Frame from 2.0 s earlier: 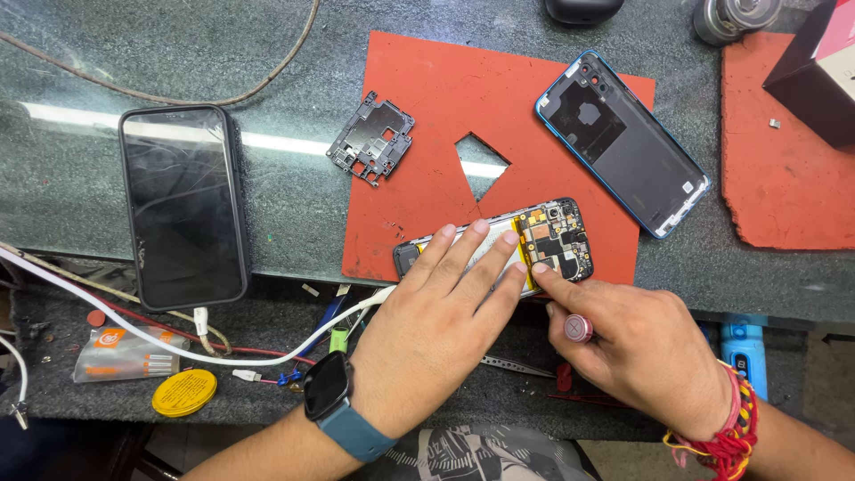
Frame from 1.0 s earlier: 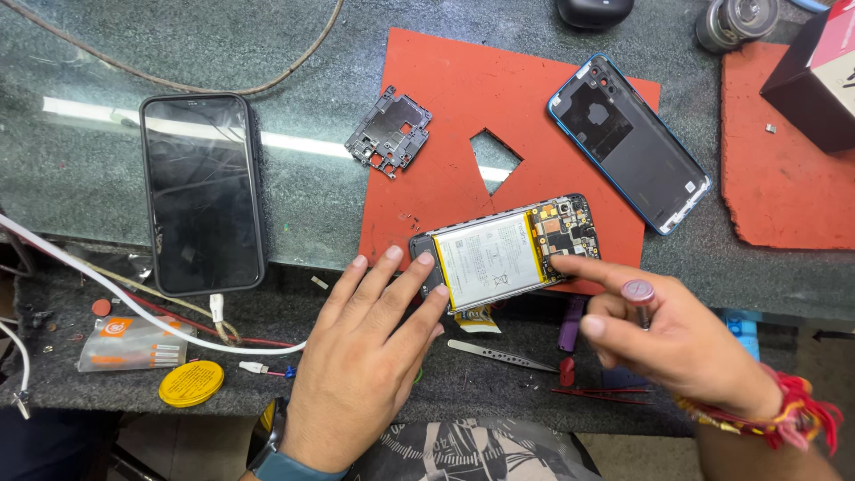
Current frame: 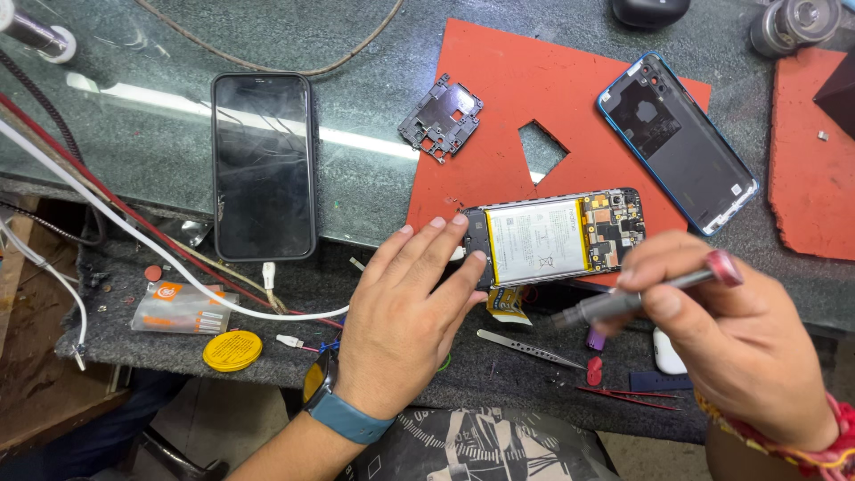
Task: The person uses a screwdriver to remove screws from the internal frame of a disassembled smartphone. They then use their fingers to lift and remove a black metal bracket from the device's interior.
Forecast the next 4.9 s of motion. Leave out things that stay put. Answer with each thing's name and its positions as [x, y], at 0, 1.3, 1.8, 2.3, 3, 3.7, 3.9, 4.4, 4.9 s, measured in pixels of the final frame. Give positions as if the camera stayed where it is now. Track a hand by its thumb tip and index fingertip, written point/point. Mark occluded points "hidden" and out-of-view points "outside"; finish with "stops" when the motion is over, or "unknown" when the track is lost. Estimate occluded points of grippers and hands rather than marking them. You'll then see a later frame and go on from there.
silver screwdriver with pink cap: [639, 297] [552, 230] [545, 240] [530, 246] [511, 254] [526, 251] [499, 263] [515, 258] [517, 261]
left hand: [480, 298]/[476, 257] [478, 299]/[476, 259] [479, 300]/[476, 260] [477, 298]/[475, 260] [473, 300]/[474, 261] [482, 295]/[472, 256] [481, 296]/[474, 255] [484, 294]/[471, 248] [467, 273]/[463, 255]
right hand: [664, 299]/[634, 291] [527, 243]/[541, 221] [534, 267]/[537, 226] [530, 289]/[529, 250] [531, 289]/[509, 240] [521, 299]/[509, 235] [541, 302]/[497, 270] [556, 300]/[528, 264] [555, 302]/[532, 261]

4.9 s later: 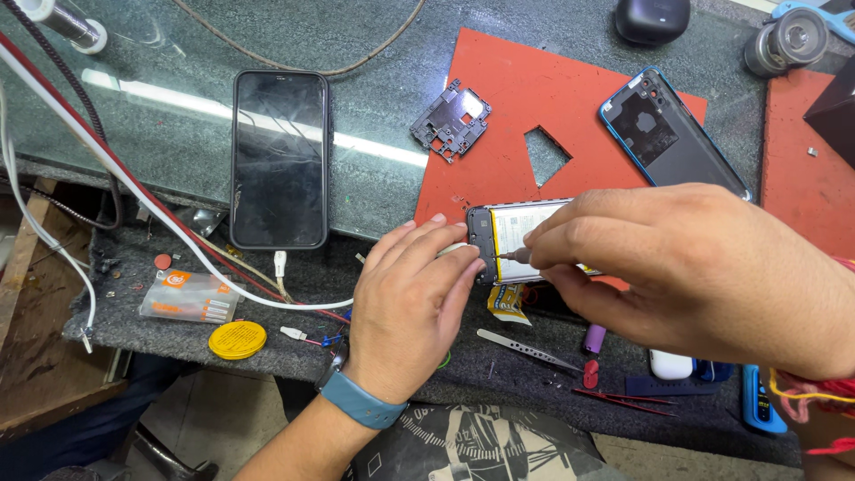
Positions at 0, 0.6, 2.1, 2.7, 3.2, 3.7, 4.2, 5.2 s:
silver screwdriver with pink cap: [526, 254] [522, 254] hidden hidden hidden hidden [571, 245] [547, 253]
left hand: [476, 269]/[473, 252] [471, 290]/[472, 270] [477, 357]/[481, 341] [452, 334]/[456, 318] [460, 306]/[457, 288] [485, 285]/[483, 265] [463, 230]/[459, 212] [489, 293]/[484, 229]
right hand: [562, 294]/[541, 254] [531, 286]/[518, 253] [533, 288]/[496, 258] [525, 298]/[518, 253] [547, 304]/[521, 279] [564, 306]/[544, 279] [561, 278]/[555, 241] [541, 282]/[535, 249]

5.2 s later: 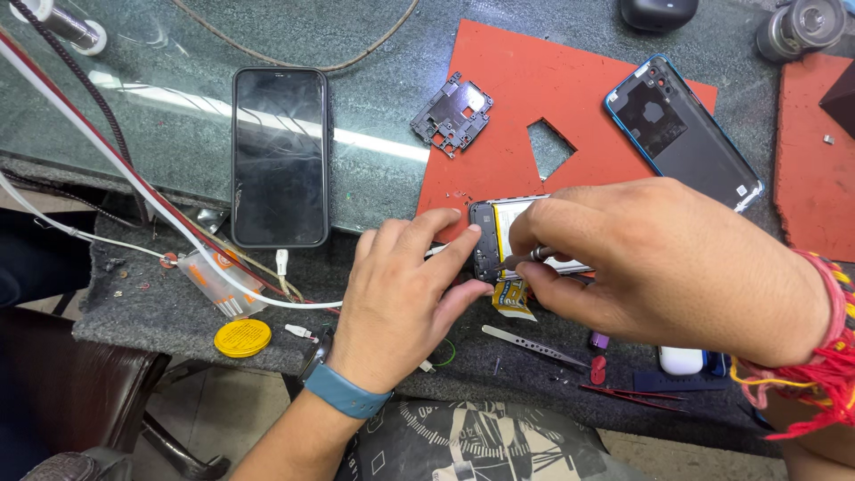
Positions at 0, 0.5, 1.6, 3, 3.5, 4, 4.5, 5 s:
silver screwdriver with pink cap: [537, 255] hidden [544, 226] hidden hidden hidden [526, 258] [521, 272]
left hand: [483, 295]/[476, 230] [480, 288]/[474, 230] [483, 249]/[480, 230] [456, 265]/[456, 218] [459, 271]/[462, 224] [464, 260]/[469, 228] [467, 225]/[466, 195] [481, 285]/[479, 223]
right hand: [532, 285]/[525, 251] [516, 312]/[481, 247] [545, 253]/[534, 224] [519, 270]/[505, 224] [538, 262]/[487, 224] [528, 274]/[511, 231] [548, 283]/[542, 253] [534, 302]/[547, 264]

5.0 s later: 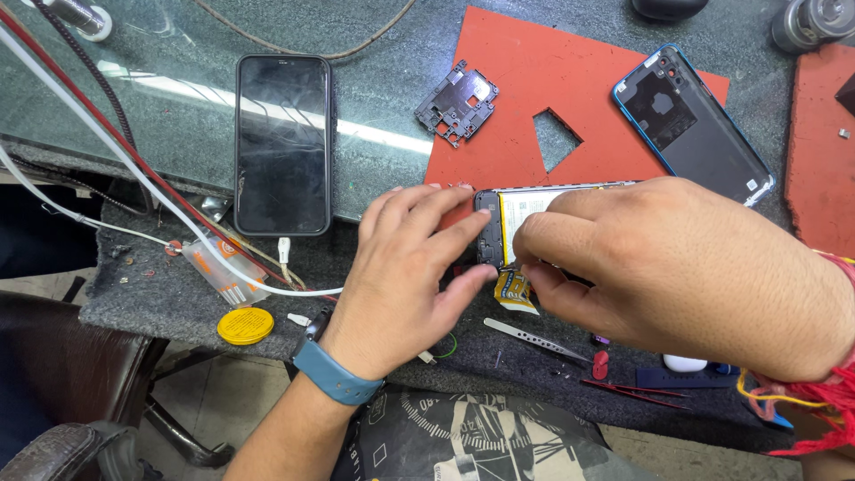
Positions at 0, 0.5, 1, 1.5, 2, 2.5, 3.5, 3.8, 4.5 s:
opened smartphone with exposed battery: [561, 224] [561, 227] [561, 224] [573, 214] stops
left hand: [483, 279]/[482, 215] [487, 283]/[484, 214] [490, 276]/[485, 212] [506, 269]/[499, 204] [503, 268]/[496, 203] [504, 265]/[498, 201] [506, 268]/[499, 202] [509, 268]/[506, 213] [509, 271]/[512, 228]
right hand: [537, 295]/[551, 257] [532, 308]/[542, 258] [535, 294]/[555, 259] [553, 279]/[577, 248] [554, 283]/[546, 262] [578, 292]/[552, 271] [572, 288]/[560, 252] [551, 287]/[506, 246] [575, 288]/[527, 234]

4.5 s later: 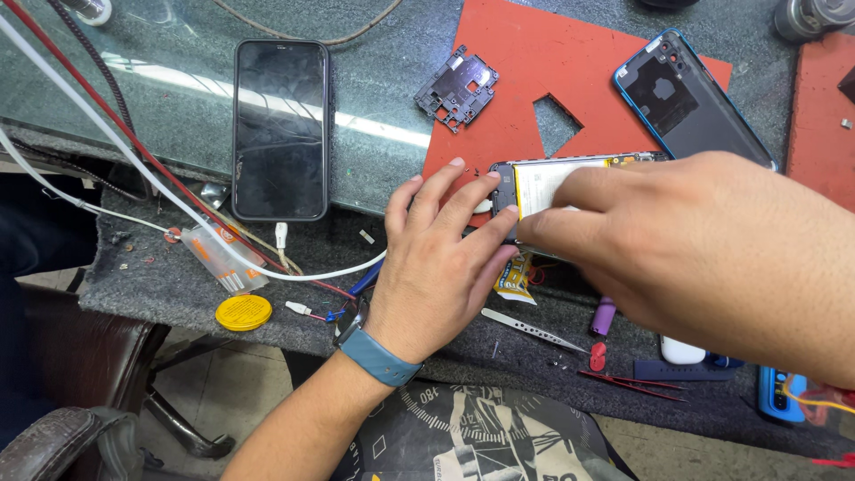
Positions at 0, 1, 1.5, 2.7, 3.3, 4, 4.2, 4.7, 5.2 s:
silver screwdriver with pink cap: hidden [625, 222] [660, 286] [605, 330] [628, 319] [532, 191] [506, 138] [546, 161] [559, 244]
narrow black speaker bracket: [504, 199] [504, 199] [504, 202] [458, 174] [506, 227] [478, 236] [450, 206] [465, 196] [508, 199]
left hand: [511, 257]/[514, 214] [474, 203]/[479, 179] [516, 258]/[500, 169] [465, 196]/[446, 161] [475, 249]/[488, 232] [444, 252]/[458, 231] [421, 226]/[432, 207] [449, 232]/[450, 215] [506, 256]/[521, 221]
right hand: [577, 272]/[530, 218] [610, 241]/[624, 217] [680, 302]/[693, 281] [624, 339]/[624, 322] [664, 310]/[639, 319] [481, 226]/[483, 241] [467, 163]/[475, 167] [518, 177]/[517, 160] [541, 242]/[533, 212]

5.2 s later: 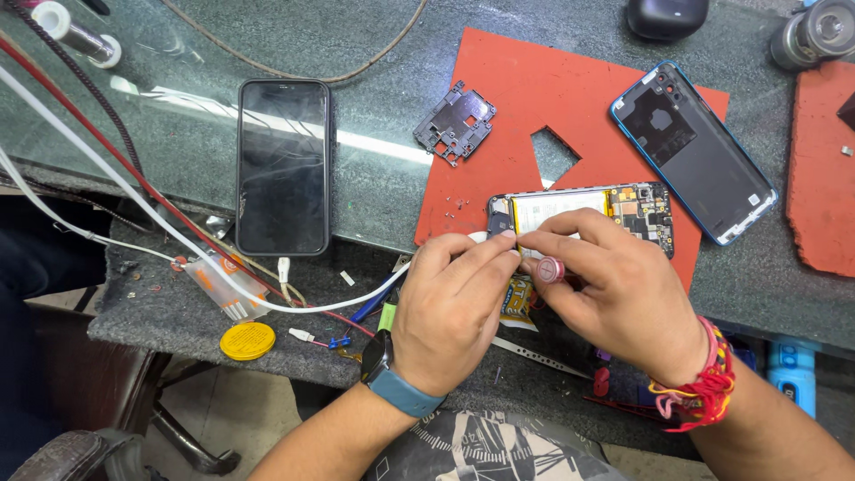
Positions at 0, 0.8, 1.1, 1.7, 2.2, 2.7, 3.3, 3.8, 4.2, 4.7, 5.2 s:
silver screwdriver with pink cap: [552, 271] [531, 304] [536, 297] [532, 295] [540, 293] [540, 290] [535, 294] [527, 301] [521, 306] [602, 276] [599, 142]
left hand: [500, 283]/[513, 250] [491, 285]/[496, 228] [490, 284]/[497, 235] [480, 274]/[498, 221] [486, 262]/[500, 221] [489, 262]/[499, 219] [489, 264]/[495, 217] [488, 268]/[493, 219] [487, 267]/[491, 199] [516, 279]/[497, 205] [519, 301]/[500, 238]
right hand: [535, 269]/[525, 240] [521, 286]/[506, 253] [510, 281]/[512, 247] [507, 292]/[511, 251] [518, 284]/[518, 244] [520, 289]/[512, 245] [532, 286]/[516, 243] [542, 294]/[519, 252] [540, 288]/[512, 245] [562, 273]/[550, 245] [600, 145]/[591, 148]

